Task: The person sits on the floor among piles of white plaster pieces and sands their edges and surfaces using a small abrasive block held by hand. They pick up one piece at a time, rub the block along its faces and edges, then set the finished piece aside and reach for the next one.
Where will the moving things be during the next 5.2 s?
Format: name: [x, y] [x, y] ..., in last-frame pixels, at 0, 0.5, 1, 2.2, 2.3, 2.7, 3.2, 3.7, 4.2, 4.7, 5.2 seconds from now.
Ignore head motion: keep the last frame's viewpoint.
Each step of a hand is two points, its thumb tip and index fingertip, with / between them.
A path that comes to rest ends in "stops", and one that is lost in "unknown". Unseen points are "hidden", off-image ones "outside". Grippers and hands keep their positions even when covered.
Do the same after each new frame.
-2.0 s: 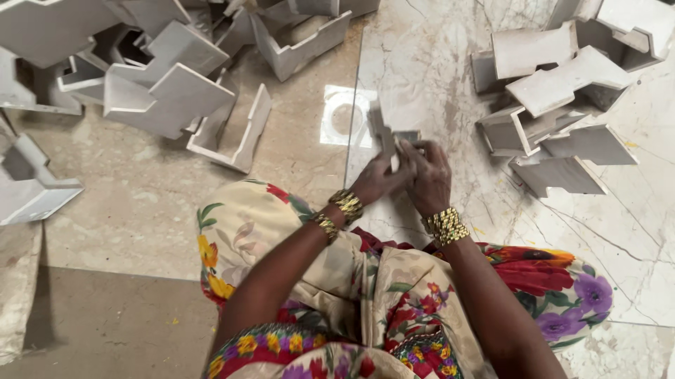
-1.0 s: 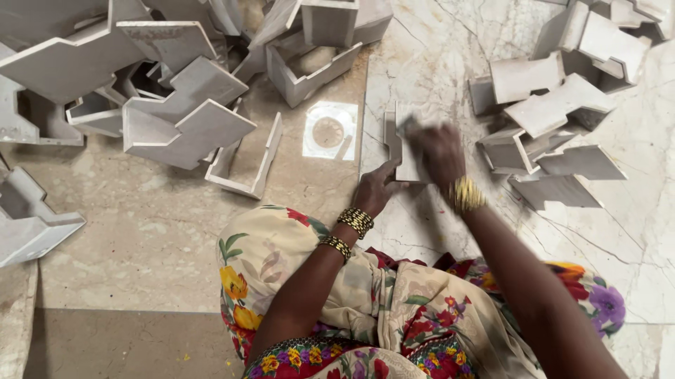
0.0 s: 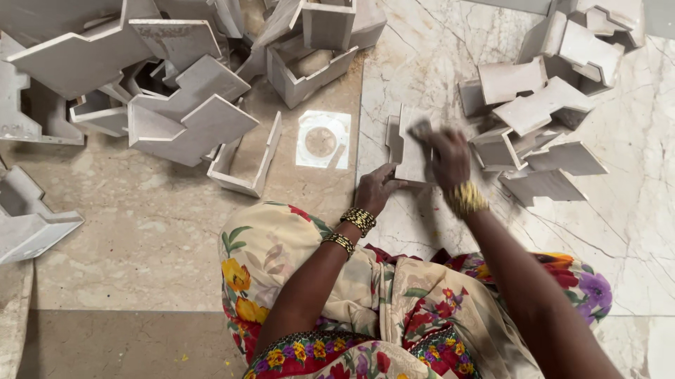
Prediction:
white U-shaped notched plaster piece: [413, 145] [401, 138] [387, 143] [410, 180] [410, 177] [395, 178] [378, 179] [376, 157] [383, 160] [387, 171] [381, 163]
small dark abrasive block: [420, 131] [459, 178] [450, 167] [383, 203] [376, 190] [379, 188] [372, 178] [365, 169] hidden hidden hidden
left hand: [402, 184]/[396, 165] [394, 179]/[382, 165] [387, 170]/[387, 171] [386, 217]/[398, 172] [383, 218]/[384, 168] [378, 220]/[364, 161] [369, 212]/[347, 168] [385, 155]/[355, 128] [390, 151]/[369, 117] [376, 144]/[359, 122] [363, 149]/[355, 131]
right hand: [425, 138]/[424, 135] [462, 186]/[462, 175] [459, 176]/[461, 163] [381, 199]/[375, 202] [369, 192]/[366, 194] [379, 189]/[377, 191] [340, 189]/[342, 192] [363, 195]/[365, 190] [368, 188]/[366, 180] [377, 200]/[371, 177] [366, 165]/[361, 156]

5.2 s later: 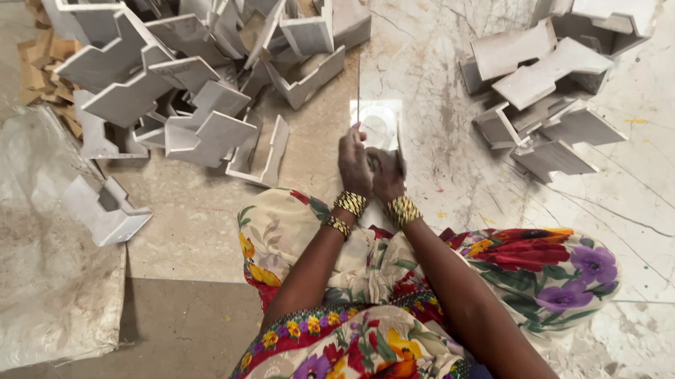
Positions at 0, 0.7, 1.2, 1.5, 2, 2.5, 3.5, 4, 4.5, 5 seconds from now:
white U-shaped notched plaster piece: [380, 151] [370, 157] [370, 161] [373, 159] [369, 153] [374, 158] [388, 160] [390, 153] [387, 154] [375, 142]
small dark abrasive block: hidden [374, 168] [400, 185] [375, 189] hidden hidden [450, 139] [414, 144] [416, 131] [456, 163]
left hand: [356, 140]/[356, 122] [339, 130]/[341, 117] [344, 130]/[342, 118] [344, 132]/[343, 119] [329, 135]/[333, 115] [318, 139]/[355, 122] [402, 189]/[361, 131] [392, 181]/[390, 122] [385, 182]/[365, 123] [385, 172]/[373, 109]
right hand: [371, 153]/[367, 145] [379, 175]/[377, 162] [397, 181]/[396, 176] [380, 182]/[380, 184] [355, 174]/[355, 160] [359, 169]/[359, 142] [460, 140]/[456, 139] [417, 151]/[406, 141] [429, 141]/[412, 128] [469, 167]/[461, 159]

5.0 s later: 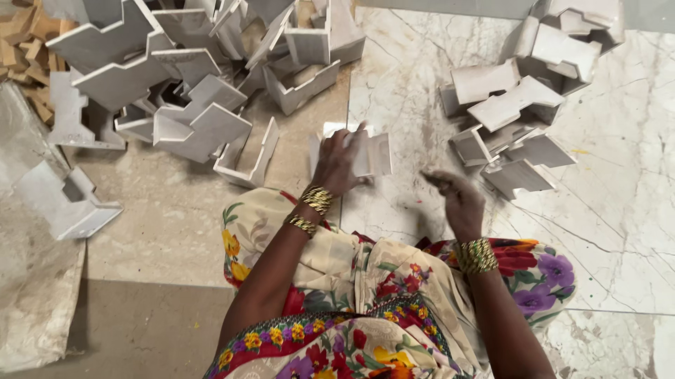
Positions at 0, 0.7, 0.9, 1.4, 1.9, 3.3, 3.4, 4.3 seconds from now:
white U-shaped notched plaster piece: [361, 154] [360, 166] [365, 164] [391, 158] [352, 167] [365, 181] [370, 184] [368, 169]
small dark abrasive block: [433, 179] [374, 166] [357, 162] [431, 161] [390, 176] [352, 149] [364, 152] [389, 150]
left hand: [368, 184]/[361, 122] [329, 141]/[315, 144] [330, 142]/[331, 156] [370, 186]/[343, 121] [372, 190]/[330, 152] [367, 176]/[345, 153] [370, 180]/[356, 151] [363, 181]/[346, 148]
right hand: [445, 183]/[438, 175] [419, 166]/[409, 153] [368, 181]/[345, 163] [435, 165]/[430, 154] [400, 177]/[398, 178] [363, 171]/[350, 151] [380, 160]/[367, 146] [411, 167]/[384, 150]

